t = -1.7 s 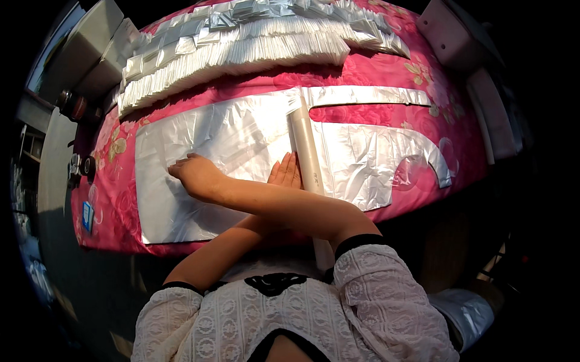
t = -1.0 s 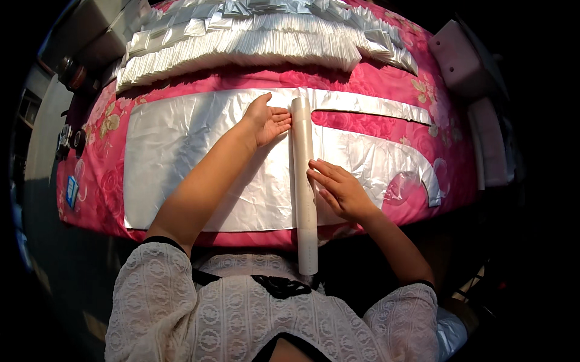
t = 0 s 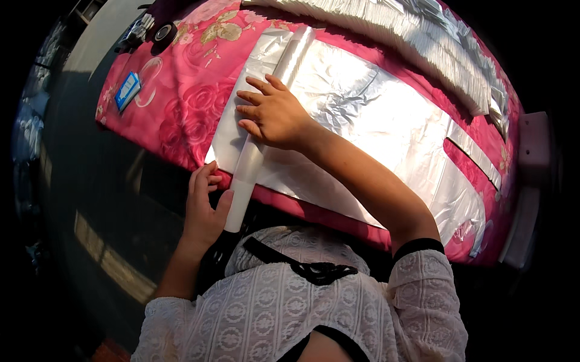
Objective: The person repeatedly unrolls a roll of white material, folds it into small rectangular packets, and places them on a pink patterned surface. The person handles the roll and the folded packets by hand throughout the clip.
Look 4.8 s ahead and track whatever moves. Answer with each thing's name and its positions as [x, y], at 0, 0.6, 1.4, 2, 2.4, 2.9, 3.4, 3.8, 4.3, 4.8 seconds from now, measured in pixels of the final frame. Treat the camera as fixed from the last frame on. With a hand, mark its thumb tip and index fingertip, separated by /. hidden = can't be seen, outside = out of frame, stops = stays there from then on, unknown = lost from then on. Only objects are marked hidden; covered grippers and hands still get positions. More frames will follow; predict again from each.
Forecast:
white plastic pipe: [261, 129] [302, 121] [309, 190] [273, 217] [338, 206] [355, 185] [372, 181] [388, 184] [391, 104] [394, 111]
white plastic apron: [269, 109] [319, 103] [349, 179] [396, 160] [372, 162] [372, 157] [367, 154] [366, 149] [360, 159] [361, 181]
left hand: [232, 191]/[214, 163] [255, 201]/[295, 192] [283, 230]/[288, 230] [229, 259]/[240, 248] [288, 205]/[303, 181] [322, 244]/[351, 212] [324, 238]/[355, 213] [333, 232]/[355, 218] [331, 237]/[353, 228] [331, 227]/[352, 221]
right hand: [244, 125]/[239, 103] [320, 76]/[310, 66] [414, 124]/[407, 123] [456, 130]/[453, 135] [421, 119]/[419, 124] [400, 107]/[401, 110] [389, 204]/[394, 183] [407, 207]/[413, 186] [412, 118]/[414, 95] [361, 213]/[358, 190]

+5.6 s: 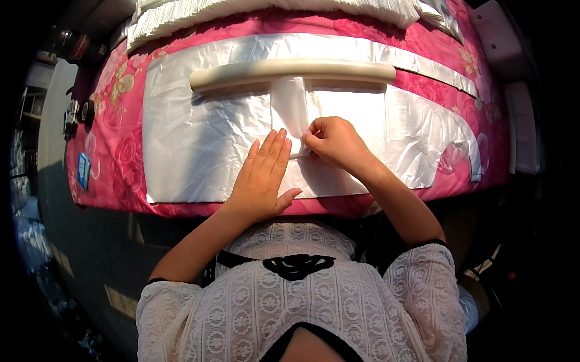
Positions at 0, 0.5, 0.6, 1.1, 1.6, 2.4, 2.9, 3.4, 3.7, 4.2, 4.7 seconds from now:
white plastic apron: [290, 118] [289, 121] [288, 122] [296, 136] [295, 155] [291, 134] [295, 133] [297, 133] [291, 134] [257, 223] [427, 36]
left hand: [297, 188]/[288, 140] [298, 194]/[289, 149] [292, 186]/[288, 149] [287, 190]/[289, 172] [281, 193]/[290, 172] [281, 143]/[256, 111] [316, 163]/[297, 108] [320, 168]/[290, 108] [251, 208]/[260, 203] [253, 236]/[248, 229] [277, 206]/[278, 190]
right hand: [304, 137]/[311, 142] [305, 158]/[295, 128] [305, 158]/[294, 126] [314, 153]/[304, 144] [317, 183]/[301, 169] [305, 136]/[317, 148] [306, 134]/[317, 146] [327, 144]/[332, 139] [259, 146]/[262, 108] [258, 221]/[258, 209] [435, 37]/[433, 37]

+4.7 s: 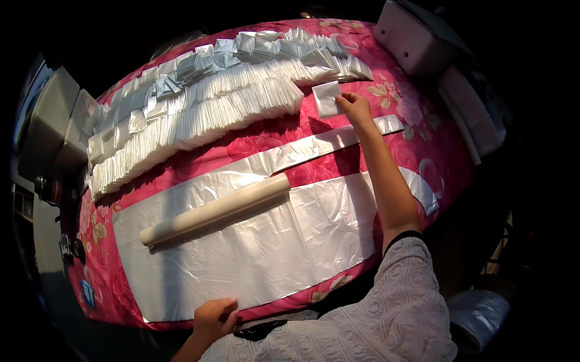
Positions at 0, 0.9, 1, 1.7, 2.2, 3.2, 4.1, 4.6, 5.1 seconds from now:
white plastic pipe: [216, 210] [212, 209] [214, 218] [268, 249] [274, 242] [281, 249] stops
white plastic apron: [327, 100] [310, 103] stops
white plastic apron: [267, 231] [267, 231] [267, 231] [283, 223] [270, 243] [244, 232] [245, 223] [215, 233] [209, 242]
left hand: [237, 314]/[233, 302] [246, 296]/[246, 283] [245, 287]/[239, 265] [289, 275]/[271, 237] [268, 274]/[271, 274] [276, 267]/[266, 237] [276, 271]/[264, 238] [280, 265]/[267, 234] [221, 176]/[240, 181]
right hand: [335, 96]/[335, 95] [246, 209]/[231, 190] [248, 219]/[227, 204] [401, 180]/[405, 170] [270, 326]/[256, 311] [304, 313]/[312, 306] [366, 90]/[347, 80] [162, 294]/[149, 270] [297, 266]/[283, 239]

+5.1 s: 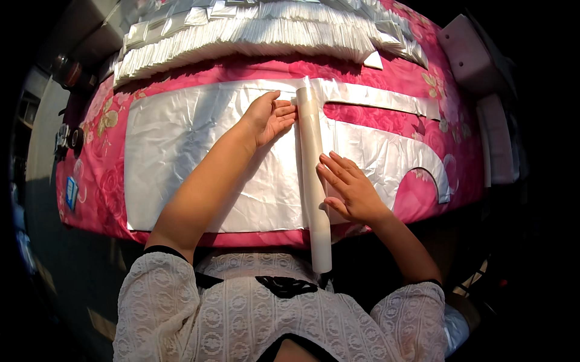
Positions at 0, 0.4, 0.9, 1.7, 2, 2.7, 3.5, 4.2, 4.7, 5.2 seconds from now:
white plastic pipe: [314, 176] [234, 182] [163, 189] [162, 174] [188, 179] [207, 187] [218, 223] [247, 211] [255, 196] [258, 191]
white plastic apron: [231, 154] [201, 164] [154, 173] [153, 165] [180, 169] [209, 167] [225, 199] [256, 164] [249, 165] [244, 161]
left hand: [277, 87]/[289, 102] [155, 123]/[171, 118] [136, 243]/[141, 232] [188, 251]/[185, 232] [200, 260]/[207, 241] [190, 227]/[208, 232] [203, 265]/[206, 256] [214, 225]/[216, 197] [243, 259]/[251, 220] [260, 264]/[258, 225]
right hand: [324, 199]/[320, 167] [191, 259]/[170, 232] [161, 205]/[145, 184] [125, 150]/[138, 143] [166, 157]/[169, 154] [196, 166]/[202, 160] [260, 132]/[264, 137] [288, 103]/[289, 108] [277, 101]/[278, 100] [271, 204]/[256, 181]

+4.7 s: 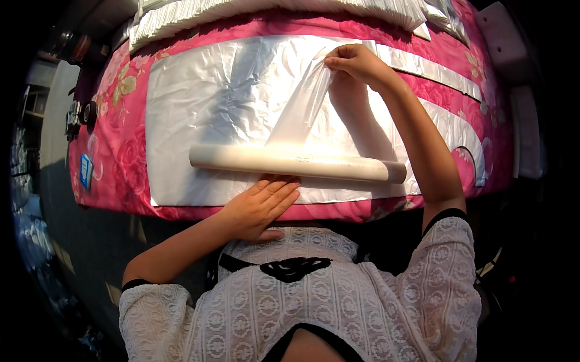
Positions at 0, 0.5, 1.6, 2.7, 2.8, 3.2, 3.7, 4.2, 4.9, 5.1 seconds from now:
white plastic pipe: [298, 164] [302, 159] [263, 62] stops
white plastic apron: [293, 129] [285, 126] [277, 141] [279, 152] [276, 143] [274, 117] [271, 119] [281, 153] [272, 130] [274, 128]
left hand: [282, 234]/[294, 191] [299, 238]/[300, 196] [293, 223]/[308, 205] [271, 183]/[265, 147] [268, 177]/[262, 141] [286, 186]/[280, 143] [272, 165]/[274, 147] [279, 196]/[280, 171] [265, 136]/[244, 112] [264, 140]/[251, 103]
right hand: [323, 61]/[322, 60] [318, 174]/[304, 147] [275, 62]/[254, 47] [301, 159]/[296, 152] [299, 154]/[297, 150] [293, 142]/[301, 134] [299, 137]/[279, 116] [305, 167]/[289, 159] [292, 128]/[304, 143] [292, 126]/[304, 142]

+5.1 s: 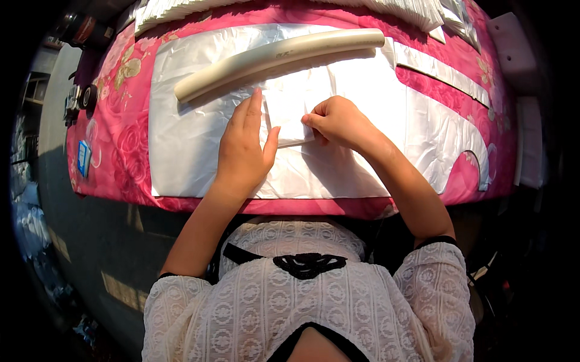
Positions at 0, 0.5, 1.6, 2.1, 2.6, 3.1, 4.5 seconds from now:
white plastic pipe: [278, 52] [278, 52] [278, 52] [278, 52] [278, 52] [267, 62] [346, 129]
white plastic apron: [290, 119] [294, 122] [239, 218] [322, 174] [435, 35] [443, 34] [443, 34]
white plastic apron: [328, 91] [328, 91] [328, 91] [328, 91] [328, 91] [328, 91] [383, 131]
left hand: [276, 131]/[265, 91] [315, 155]/[288, 98] [241, 219]/[249, 215] [271, 212]/[270, 193] [288, 202]/[293, 179] [295, 196]/[310, 174] [372, 179]/[387, 133]
right hand: [305, 118]/[317, 135] [305, 119]/[317, 135] [233, 228]/[224, 187] [343, 170]/[347, 163] [437, 36]/[439, 38] [351, 52]/[353, 25] [474, 153]/[477, 154]

